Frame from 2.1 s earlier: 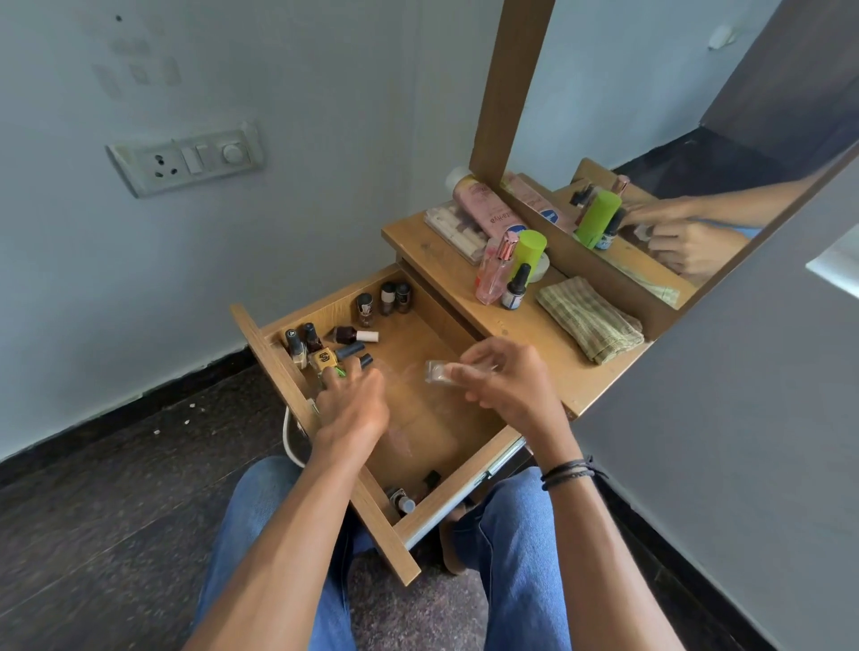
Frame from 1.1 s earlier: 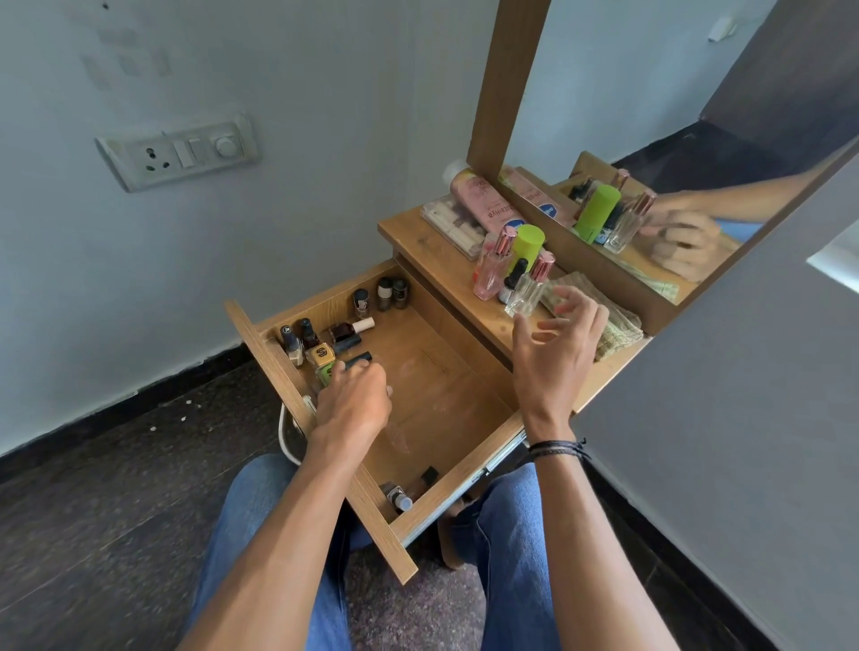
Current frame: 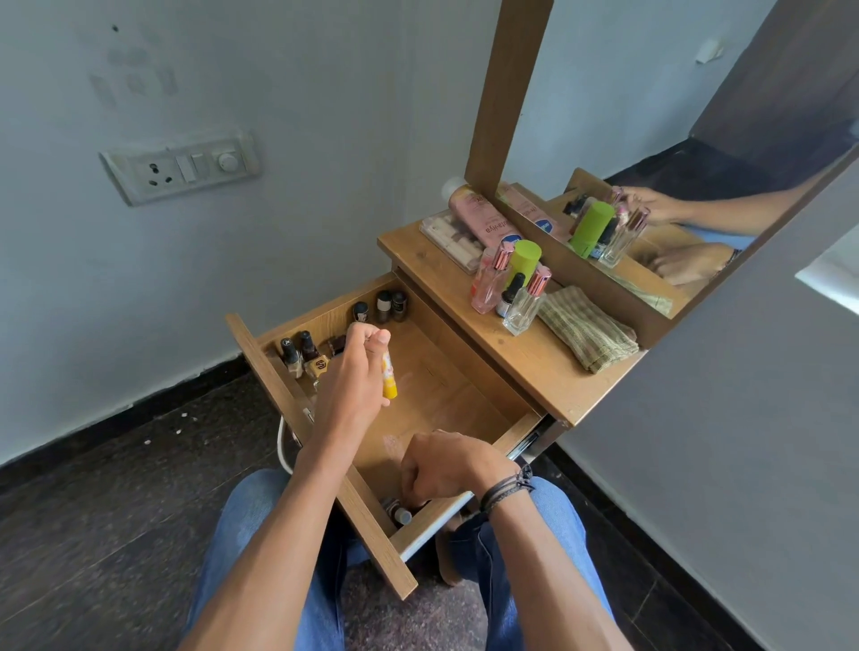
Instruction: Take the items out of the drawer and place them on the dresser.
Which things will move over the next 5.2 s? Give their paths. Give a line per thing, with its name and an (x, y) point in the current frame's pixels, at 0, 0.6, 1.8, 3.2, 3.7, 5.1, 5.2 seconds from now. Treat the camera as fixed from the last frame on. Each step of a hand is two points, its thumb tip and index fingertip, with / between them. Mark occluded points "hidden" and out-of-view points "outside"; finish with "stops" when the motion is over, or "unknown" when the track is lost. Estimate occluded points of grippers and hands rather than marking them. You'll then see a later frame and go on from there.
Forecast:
yellow lip balm tube: (388, 375) (398, 360) (452, 268) (471, 276) stops
peach nail polish with black cap: hidden (551, 326) (530, 327) stops
nail polish with silver cap: (397, 511) (397, 511) (397, 511) (397, 511) hidden (423, 425) (423, 424)
left hand: (382, 328)/(383, 342) (409, 363)/(399, 318) (454, 282)/(457, 256) (355, 397)/(359, 388) (341, 407)/(344, 394) (338, 384)/(350, 381) (335, 380)/(343, 374)
right hand: (416, 493)/(417, 490) (536, 336)/(549, 312) (518, 339)/(537, 321) (374, 480)/(388, 464) (386, 517)/(391, 508) (415, 435)/(419, 415) (414, 436)/(418, 415)

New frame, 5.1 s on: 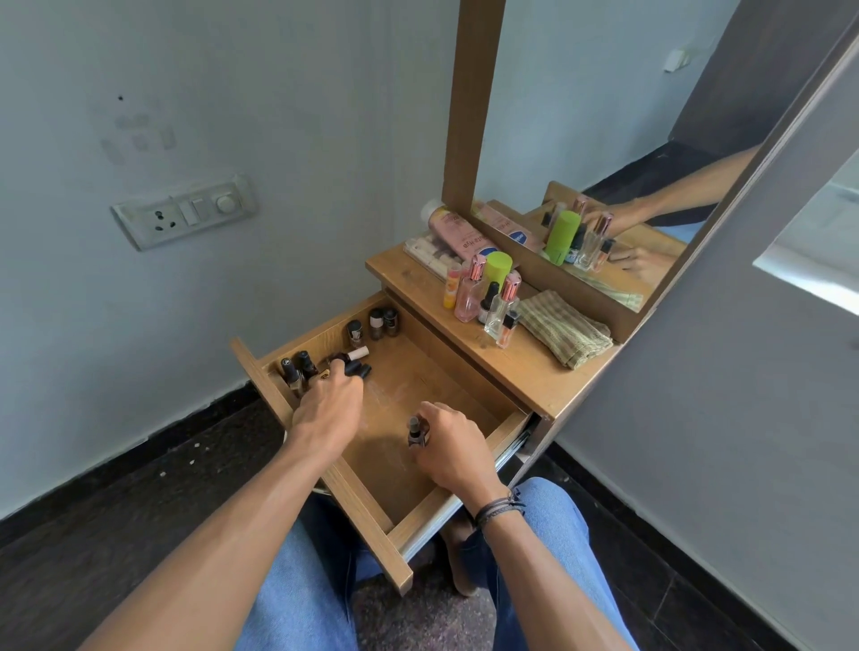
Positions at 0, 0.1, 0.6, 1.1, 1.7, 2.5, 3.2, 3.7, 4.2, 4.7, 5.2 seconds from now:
nail polish with silver cap: (417, 431) (417, 430) (451, 377) (532, 333) (525, 328) (520, 318) stops
blue and pink lip balm tube: hidden hidden (353, 380) (360, 380) (371, 379) (544, 349) (535, 330) (531, 318) stops
green nail polish with dark cap: hidden hidden (354, 387) (354, 387) (354, 387) (354, 387) (354, 387) (354, 387) (354, 387) (372, 385) (387, 383)
left hand: (336, 398)/(347, 395) (333, 395)/(341, 388) (349, 363)/(354, 356) (362, 357)/(363, 355) (373, 365)/(366, 351) (417, 389)/(420, 379) (428, 404)/(433, 394) (427, 402)/(432, 393) (348, 394)/(356, 363) (348, 393)/(355, 364) (401, 391)/(391, 350)
right hand: (410, 440)/(413, 421) (410, 441)/(412, 421) (444, 383)/(447, 369) (521, 347)/(537, 332) (521, 349)/(540, 330) (543, 347)/(557, 331) (527, 344)/(536, 331) (532, 342)/(537, 318) (426, 413)/(419, 399) (409, 439)/(404, 423) (409, 406)/(421, 379)

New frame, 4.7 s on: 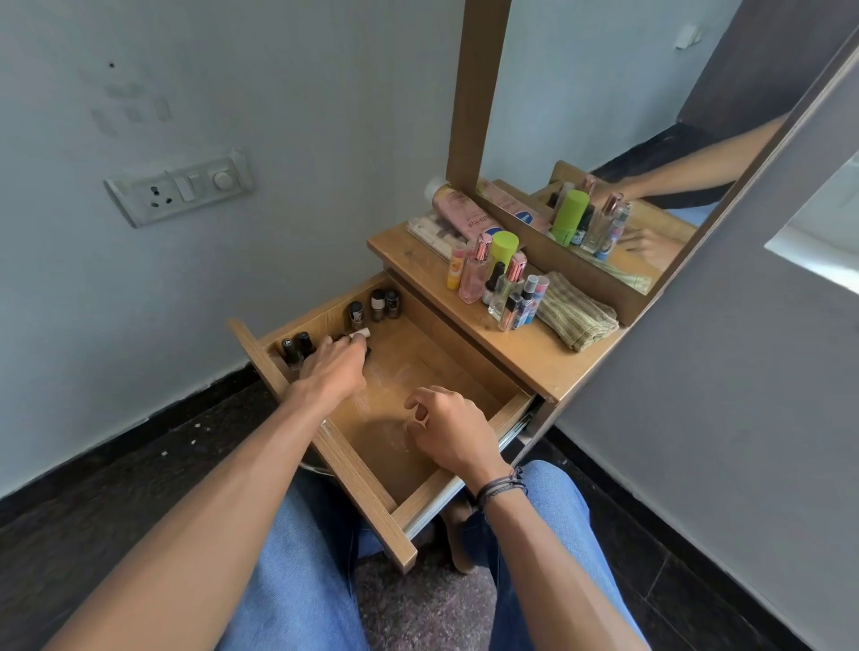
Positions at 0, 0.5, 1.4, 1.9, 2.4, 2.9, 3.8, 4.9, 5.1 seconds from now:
green nail polish with dark cap: (375, 366) (392, 364) (476, 354) (525, 320) stops
yellow nail polish with dark cap: hidden hidden hidden hidden (353, 362) (414, 336) (436, 257) stops
left hand: (350, 375)/(356, 345) (404, 373)/(393, 331) (355, 353)/(355, 329) (328, 360)/(336, 349) (334, 366)/(337, 351) (424, 347)/(419, 330) (440, 273)/(447, 254) (364, 330)/(353, 293) (368, 330)/(362, 305)
right hand: (412, 421)/(406, 404) (411, 388)/(424, 361) (453, 372)/(467, 339) (509, 337)/(536, 313) (503, 337)/(539, 313) (513, 346)/(524, 329) (502, 356)/(497, 346) (440, 385)/(431, 373) (438, 386)/(430, 374)

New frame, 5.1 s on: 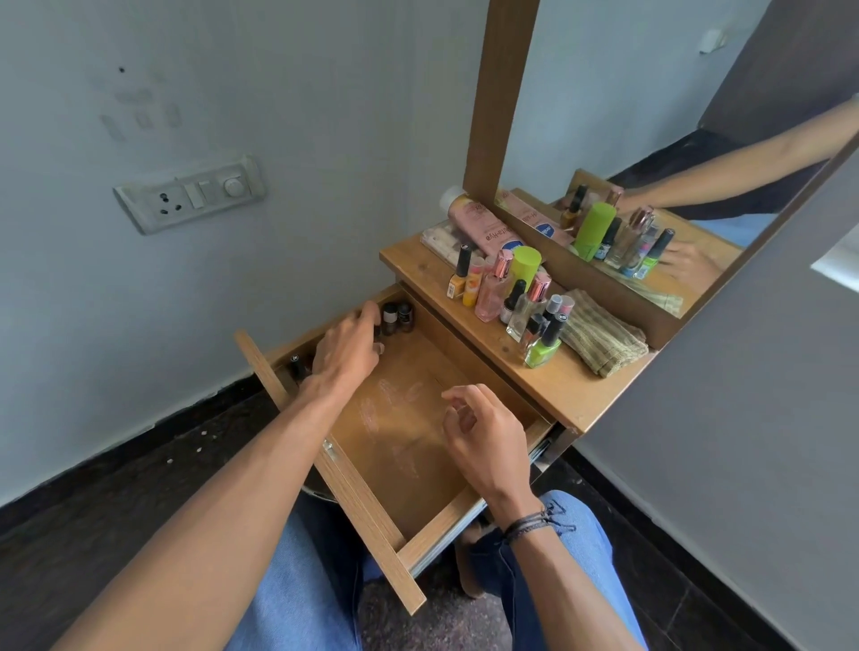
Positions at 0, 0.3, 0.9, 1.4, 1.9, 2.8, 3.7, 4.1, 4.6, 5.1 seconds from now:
small glitter polish with black cap: (377, 330) (360, 322) (350, 302) (354, 294) (426, 261) (449, 264) stops
small dark polish with round cap: (405, 315) (405, 315) (428, 335) (455, 359) (578, 346) (572, 341) stops
dark nail polish with white cap: (362, 359) (362, 359) (362, 359) (362, 359) (362, 359) (362, 359) (370, 342) (418, 258) (438, 256) (438, 256)
left hand: (379, 346)/(373, 320) (367, 324)/(360, 309) (360, 303)/(348, 287) (369, 298)/(348, 271) (434, 259)/(418, 231) (347, 319)/(364, 304) (364, 355)/(359, 340) (427, 278)/(421, 265) (413, 275)/(421, 245) (303, 378)/(309, 356)
right hand: (452, 410)/(443, 398) (415, 391)/(413, 370) (402, 324)/(400, 314) (444, 362)/(446, 341) (573, 350)/(592, 332) (563, 361)/(586, 332) (423, 401)/(415, 389) (454, 387)/(450, 373) (452, 391)/(448, 377) (442, 394)/(437, 381)

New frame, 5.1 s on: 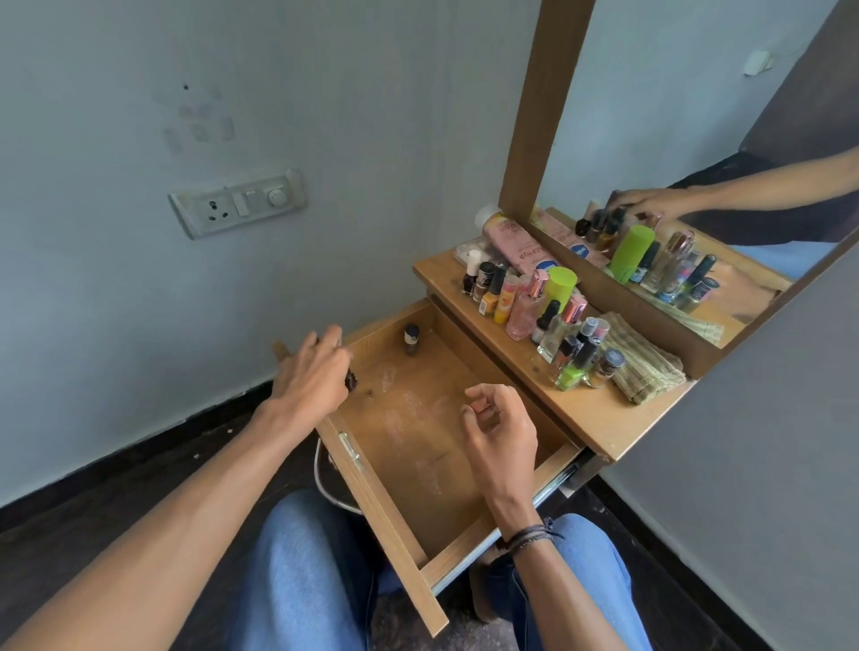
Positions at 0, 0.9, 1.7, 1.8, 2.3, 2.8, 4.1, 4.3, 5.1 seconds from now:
small polish with white label: (411, 338) (418, 348) (615, 390) (613, 387) (612, 393) (618, 376) stops
maroon nail polish with black cap: hidden hidden (528, 354) (533, 350) (527, 356) (518, 379) (603, 396) stops
beige nail polish with black cap: hidden hidden (512, 368) (517, 364) (513, 369) (485, 384) (458, 261) stops
left hand: (334, 385)/(341, 364) (353, 379)/(365, 368) (508, 344)/(513, 328) (519, 342)/(521, 325) (519, 344)/(520, 327) (494, 367)/(510, 343) (462, 249)/(467, 233) (444, 253)/(443, 214) (373, 407)/(386, 379)
right hand: (471, 411)/(467, 397) (410, 354)/(417, 347) (604, 400)/(625, 385) (601, 400)/(627, 383) (594, 394)/(623, 375) (513, 400)/(527, 377) (580, 414)/(612, 404) (583, 413)/(620, 401) (620, 406)/(658, 402)

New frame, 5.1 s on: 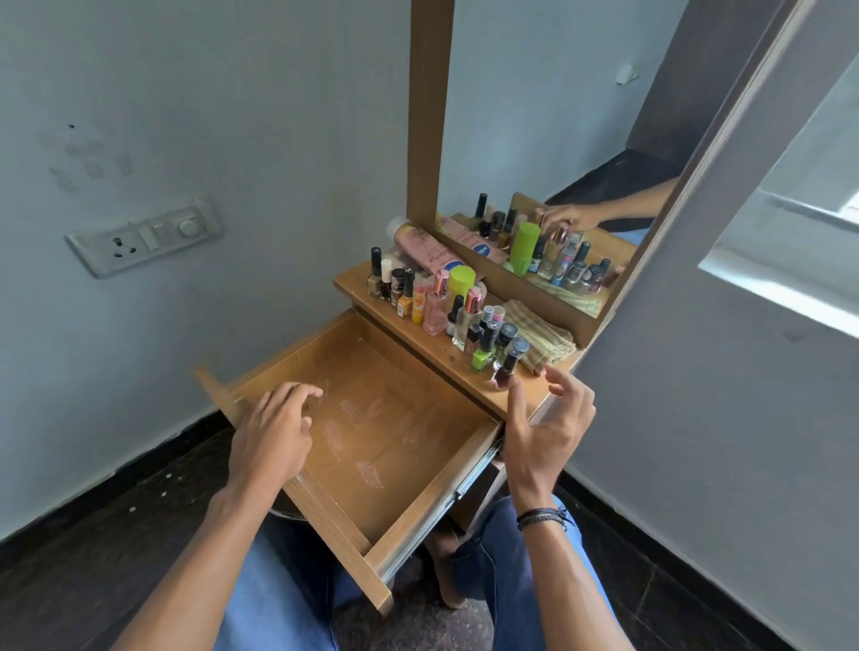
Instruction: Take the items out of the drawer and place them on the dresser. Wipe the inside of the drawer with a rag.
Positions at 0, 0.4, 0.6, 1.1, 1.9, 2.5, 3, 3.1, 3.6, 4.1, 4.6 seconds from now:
green checked rag: (540, 336) (540, 336) (529, 331) (587, 357) (350, 399) (320, 348) (270, 401) (265, 392) (317, 363) (264, 393) (277, 408)
left hand: (307, 418)/(316, 390) (267, 439)/(276, 387) (270, 444)/(248, 405) (270, 442)/(246, 403) (238, 394)/(231, 379) (222, 371)/(201, 354) (221, 376)/(199, 359) stops
right hand: (517, 377)/(546, 369) (528, 357)/(523, 330) (525, 360)/(525, 331) (597, 355)/(597, 349) (386, 419)/(380, 391) (361, 373)/(349, 347) (297, 406)/(283, 395) (285, 422)/(275, 403) (351, 367)/(345, 352) (287, 421)/(269, 403) (307, 444)/(288, 421)

